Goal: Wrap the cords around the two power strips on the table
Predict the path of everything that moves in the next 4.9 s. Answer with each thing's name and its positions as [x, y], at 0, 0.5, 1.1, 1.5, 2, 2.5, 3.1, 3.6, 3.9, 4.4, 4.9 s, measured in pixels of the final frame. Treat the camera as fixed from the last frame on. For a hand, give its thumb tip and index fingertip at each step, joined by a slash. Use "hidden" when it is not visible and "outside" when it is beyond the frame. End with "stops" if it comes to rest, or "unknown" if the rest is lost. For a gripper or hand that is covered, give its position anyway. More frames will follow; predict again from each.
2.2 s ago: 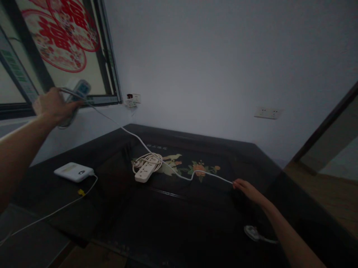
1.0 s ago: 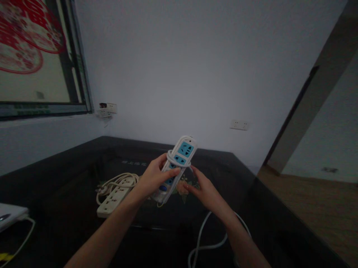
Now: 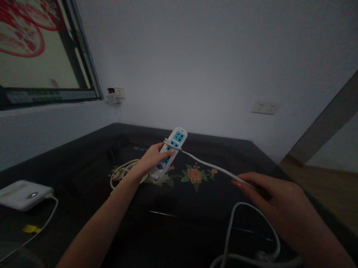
white power strip with blue sockets and grey cord: [169, 153] [186, 168] [209, 200] [216, 216] [221, 218] [206, 171] [187, 158] [177, 149] [190, 164] [177, 152] [187, 174]
left hand: [176, 152]/[174, 151] [190, 172]/[184, 167] [205, 209]/[208, 195] [205, 222]/[219, 207] [211, 234]/[209, 212] [209, 189]/[200, 174] [192, 164]/[190, 154] [184, 156]/[184, 150] [195, 168]/[196, 159] [183, 153]/[181, 149] [193, 183]/[189, 173]
right hand: [235, 180]/[232, 184] [222, 214]/[218, 221] [232, 188]/[227, 193] [222, 174]/[221, 178] [223, 171]/[224, 172] [216, 170]/[221, 181] [203, 172]/[205, 174] [207, 165]/[209, 176] [215, 160]/[216, 170] [213, 175]/[206, 173] [199, 187]/[196, 189]

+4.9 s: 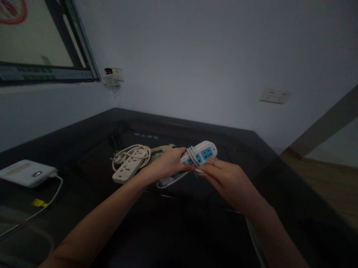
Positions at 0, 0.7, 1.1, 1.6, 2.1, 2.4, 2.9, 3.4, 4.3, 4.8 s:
white power strip with blue sockets and grey cord: [189, 160] [192, 183] [186, 185] [184, 179] [188, 177] [193, 171] [209, 151] [205, 152] [205, 168] [204, 177]
left hand: [194, 169]/[191, 159] [196, 197]/[198, 178] [185, 194]/[186, 177] [184, 189]/[187, 175] [194, 187]/[190, 173] [195, 177]/[194, 161] [197, 146]/[194, 141] [198, 148]/[194, 142] [192, 164]/[192, 155] [195, 174]/[191, 168]
right hand: [201, 173]/[198, 174] [196, 173]/[201, 172] [191, 180]/[198, 185] [188, 172]/[197, 171] [191, 170]/[200, 172] [198, 165]/[205, 170] [225, 149]/[228, 162] [220, 149]/[222, 163] [214, 159]/[221, 169] [211, 166]/[217, 169]

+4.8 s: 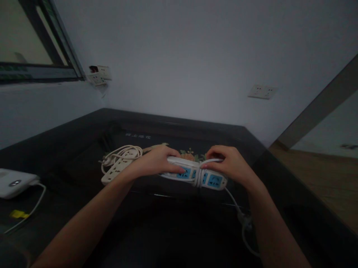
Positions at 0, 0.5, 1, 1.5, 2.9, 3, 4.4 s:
white power strip with blue sockets and grey cord: [195, 173] [203, 182] [208, 187] [208, 161] [179, 128] [182, 129] [97, 65]
left hand: [186, 171]/[182, 165] [187, 181]/[188, 169] [187, 186]/[190, 171] [186, 161]/[185, 151] [171, 129]/[185, 136] [173, 131]/[184, 139] unknown
right hand: [201, 162]/[208, 164] [210, 169]/[212, 168] [214, 170]/[213, 167] [204, 154]/[207, 161] [201, 157]/[197, 165] [202, 159]/[198, 165] [202, 165]/[201, 171]

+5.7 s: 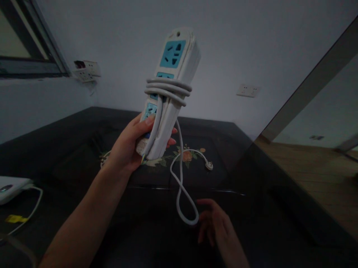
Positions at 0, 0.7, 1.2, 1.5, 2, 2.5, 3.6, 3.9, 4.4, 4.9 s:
white power strip with blue sockets and grey cord: [167, 95] [144, 89] [142, 87] [144, 90] [162, 98] [145, 86] [186, 120] [189, 125] [198, 136] [202, 136]
left hand: [160, 117]/[166, 119] [140, 106]/[149, 106] [138, 105]/[147, 106] [140, 105]/[149, 106] [155, 115]/[160, 111] [136, 104]/[144, 105] [173, 131]/[181, 122] [185, 135]/[188, 124] [194, 143]/[194, 126] [196, 147]/[199, 127]
right hand: [214, 206]/[201, 204] [245, 206]/[234, 203] [258, 187]/[239, 176] [250, 174]/[247, 164] [195, 172]/[196, 161] [216, 145]/[220, 126] [196, 135]/[189, 131] [187, 143]/[181, 138] [200, 139]/[197, 136] [209, 144]/[200, 137]

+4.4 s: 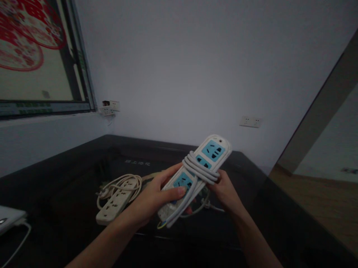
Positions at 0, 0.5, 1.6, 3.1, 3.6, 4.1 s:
white power strip with blue sockets and grey cord: [196, 176] [199, 178] [210, 195] [193, 226] [202, 230] [212, 193]
left hand: [188, 189]/[192, 165] [189, 195]/[196, 167] [200, 213]/[199, 204] [178, 234]/[184, 222] [182, 233]/[187, 227] [193, 211]/[193, 168]
right hand: [197, 179]/[196, 175] [206, 188]/[198, 176] [211, 171]/[204, 172] [198, 206]/[200, 204] [201, 209]/[204, 205] [207, 182]/[198, 176]

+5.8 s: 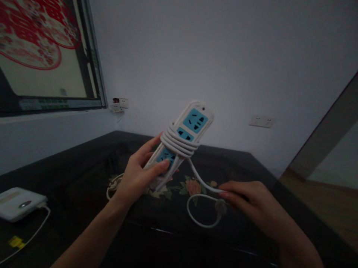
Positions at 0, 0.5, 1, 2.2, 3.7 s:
white power strip with blue sockets and grey cord: [178, 144] [195, 170] [192, 193] [204, 175] [181, 165]
left hand: [169, 160]/[164, 137] [187, 179]/[188, 156] [185, 203]/[194, 179] [187, 191]/[192, 159] [177, 172]/[174, 156]
right hand: [220, 191]/[217, 200] [223, 191]/[219, 192] [201, 192]/[205, 191] [200, 180]/[198, 186] [217, 188]/[218, 190]

